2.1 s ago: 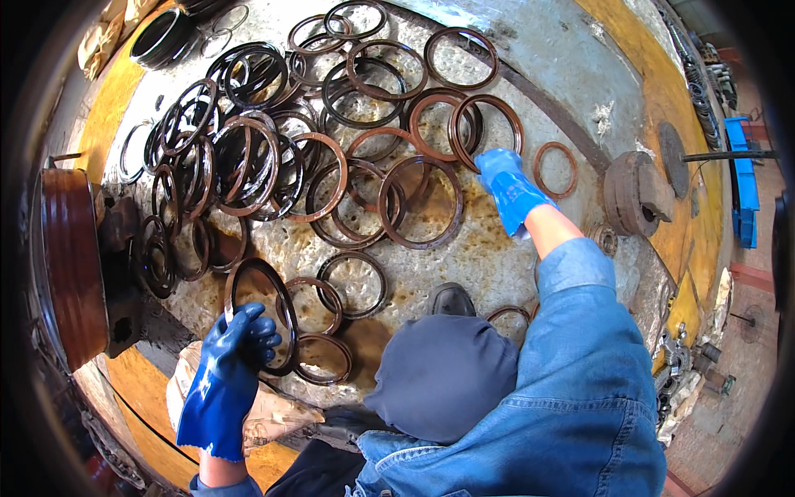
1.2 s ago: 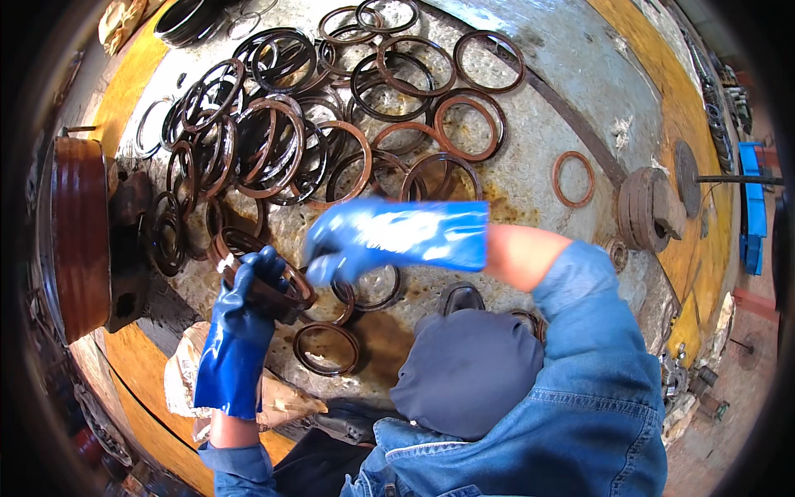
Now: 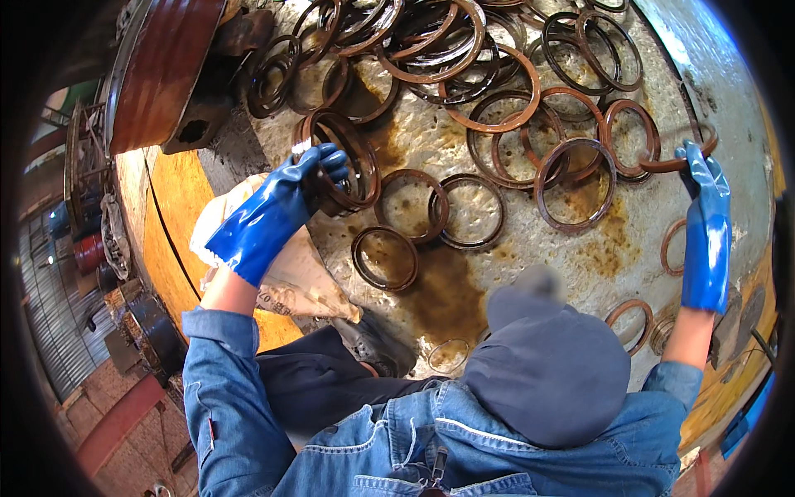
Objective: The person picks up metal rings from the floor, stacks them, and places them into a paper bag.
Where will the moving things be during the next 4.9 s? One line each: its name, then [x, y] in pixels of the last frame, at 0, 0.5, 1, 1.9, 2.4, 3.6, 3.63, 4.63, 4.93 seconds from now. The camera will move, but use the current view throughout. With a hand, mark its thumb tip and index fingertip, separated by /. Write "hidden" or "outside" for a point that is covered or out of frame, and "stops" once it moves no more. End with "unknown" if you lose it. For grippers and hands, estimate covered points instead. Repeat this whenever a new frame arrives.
stack of dark metal rings: [338, 162] [315, 172] [324, 164] [326, 161] [315, 168] [298, 174] [305, 170] [194, 277] [272, 244]
brown metal ring: [678, 149] [298, 160] hidden hidden hidden hidden hidden hidden hidden
left hand: [308, 152]/[328, 149] [311, 158]/[324, 151] [302, 160]/[323, 154] [314, 153]/[333, 151] [309, 155]/[322, 157] [243, 148]/[270, 142] [217, 163]/[245, 144] [234, 308]/[244, 314] [227, 305]/[239, 313]
right hand: [676, 148]/[673, 145] [327, 186]/[333, 179] [325, 181]/[337, 177] [621, 342]/[633, 345] [347, 188]/[365, 156] [287, 163]/[288, 166] [288, 157]/[289, 161] [218, 304]/[221, 295] [294, 255]/[297, 250]

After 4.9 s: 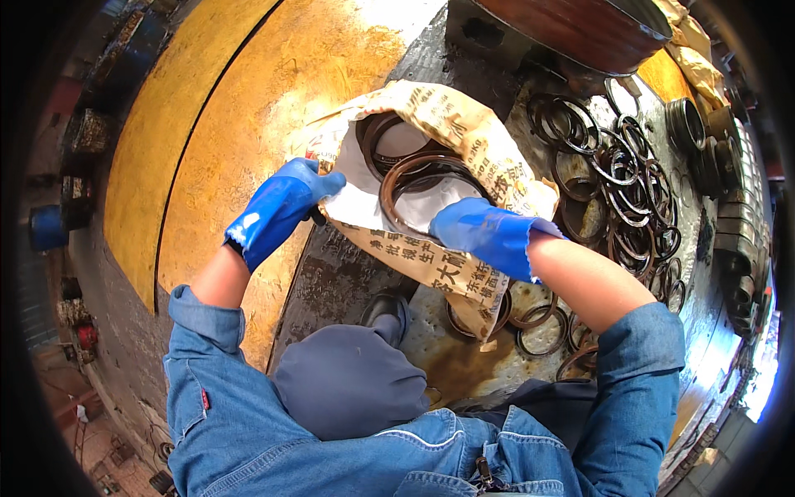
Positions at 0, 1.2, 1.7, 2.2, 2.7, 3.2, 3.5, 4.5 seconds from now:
printed paper bag: [429, 199] [434, 196] [411, 171] [435, 177] [457, 188] stops
stack of large brown rings: [651, 264] [651, 264] [651, 264] [636, 243] [619, 270] [656, 292] [641, 276] [565, 238]
left hand: [344, 182]/[328, 198] [322, 106]/[318, 121] [341, 157]/[325, 163] [347, 159]/[330, 166] [393, 172]/[374, 180] [406, 175]/[393, 169] [393, 175]/[384, 173] [394, 189]/[430, 130]
right hand: [450, 233]/[446, 228] [477, 115]/[481, 100] [594, 237]/[617, 224] [602, 257]/[609, 242] [590, 300]/[590, 289] [664, 282]/[657, 269] [653, 263]/[640, 245] [545, 214]/[550, 197]

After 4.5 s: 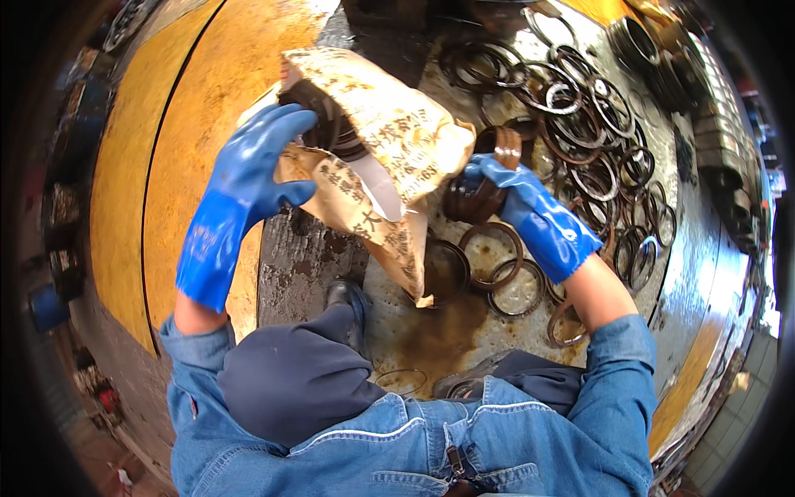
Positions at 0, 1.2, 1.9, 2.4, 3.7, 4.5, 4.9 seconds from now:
stack of dark brown rings: hidden [577, 122] [544, 106] [556, 127] [473, 197] [605, 378] [599, 353]
left hand: [291, 178]/[303, 112] [281, 201]/[294, 191] [271, 171]/[266, 160] [297, 169]/[293, 154] [258, 181]/[245, 168] unknown
right hand: [472, 160]/[473, 141] [329, 188]/[328, 177] [555, 139]/[558, 127] [547, 159]/[544, 158] [466, 192]/[457, 187] [585, 395]/[577, 396] [512, 447]/[508, 455]

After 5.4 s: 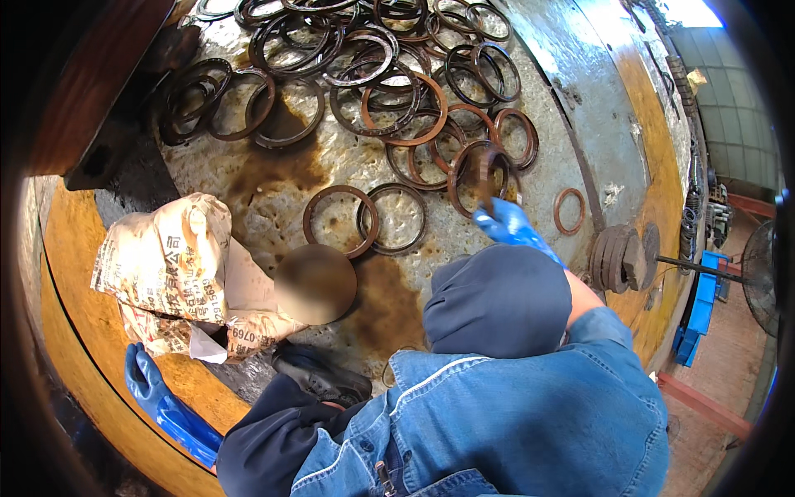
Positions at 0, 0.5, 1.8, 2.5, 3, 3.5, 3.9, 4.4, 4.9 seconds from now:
printed paper bag: [180, 280] [180, 280] [201, 305] [186, 295] [191, 278] [198, 286] [192, 286] stops
stack of dark brown rings: [494, 180] [478, 173] [100, 377] [206, 316] hidden hidden hidden hidden hidden
glossy brown metal ring: [478, 179] [476, 177] [100, 371] hidden hidden hidden hidden hidden hidden
stack of dark oily rings: hidden hidden hidden hidden hidden [270, 47] [279, 50] [195, 66] [182, 100]
right hand: [476, 214]/[481, 212] [444, 203]/[451, 196] [143, 414]/[141, 398] [244, 319]/[240, 318] [238, 305]/[233, 294] [195, 199]/[196, 194] [304, 86]/[301, 79] [236, 85]/[243, 80] [208, 123]/[212, 117]

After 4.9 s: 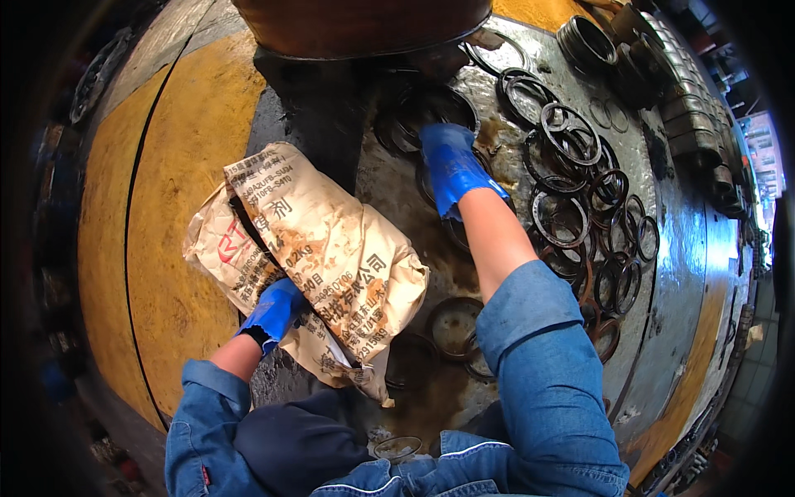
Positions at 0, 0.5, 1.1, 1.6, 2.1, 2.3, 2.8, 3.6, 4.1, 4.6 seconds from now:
printed paper bag: [311, 261] [313, 264] [317, 268] [308, 299] [300, 273] [320, 270] [306, 272] [320, 276] [317, 267] [322, 276]
stack of dark oily rings: [437, 121] [519, 194] [470, 304] [439, 288] [405, 277] [444, 276] [446, 291] [555, 489] [614, 304] [236, 291]
left hand: [299, 309]/[298, 301] [305, 298]/[306, 293] [286, 292]/[283, 310] [302, 346]/[314, 358] [282, 306]/[281, 325] [284, 304]/[289, 314] [280, 305]/[283, 312] [299, 268]/[300, 277] [287, 297]/[287, 306] [269, 326]/[272, 341]
right hand: [423, 150]/[426, 146] [543, 176]/[532, 170] [472, 274]/[458, 268] [436, 260]/[431, 256] [403, 279]/[419, 262] [443, 261]/[437, 254] [463, 265]/[451, 265] [557, 485]/[556, 491] [615, 329]/[602, 316] [280, 331]/[276, 323]

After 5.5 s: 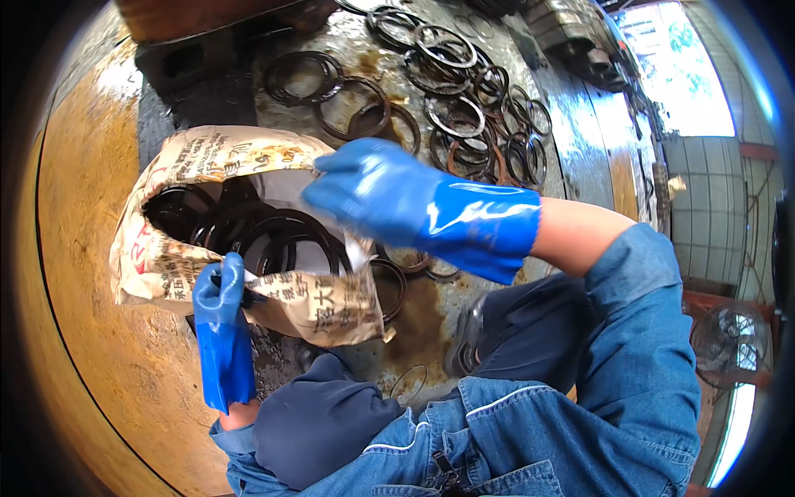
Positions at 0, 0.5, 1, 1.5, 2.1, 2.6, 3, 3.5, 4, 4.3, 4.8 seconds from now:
printed paper bag: [242, 230] [267, 232] [248, 238] [252, 238] [266, 249] [271, 238] [265, 243] [263, 238] [422, 170] stops
large copper-colored ring: [473, 167] [473, 167] [461, 174] [516, 203] [578, 170] [534, 151] [552, 143] [521, 157] [520, 150] [477, 165] [465, 167]
dark brown metal ring: [530, 162] [530, 162] [530, 162] [530, 162] [530, 162] [524, 157] [547, 145] [514, 159] [488, 152] [455, 169] [446, 172]
left hand: [230, 259]/[239, 281] [223, 293]/[222, 315] [209, 302]/[207, 322] [204, 301]/[199, 321] [203, 297]/[203, 314] [199, 300]/[200, 320] [196, 302]/[195, 319] [200, 304]/[198, 325] [285, 156]/[269, 180] [438, 171]/[414, 176] [434, 166]/[421, 175]
right hand: [345, 220]/[327, 204] [518, 181]/[523, 174] [473, 161]/[486, 151] [525, 196]/[507, 196] [562, 179]/[561, 178] [508, 163]/[513, 157] [531, 156]/[531, 153] [491, 165]/[497, 160] [506, 145]/[495, 136] [469, 173]/[448, 170] [482, 177]/[450, 174]

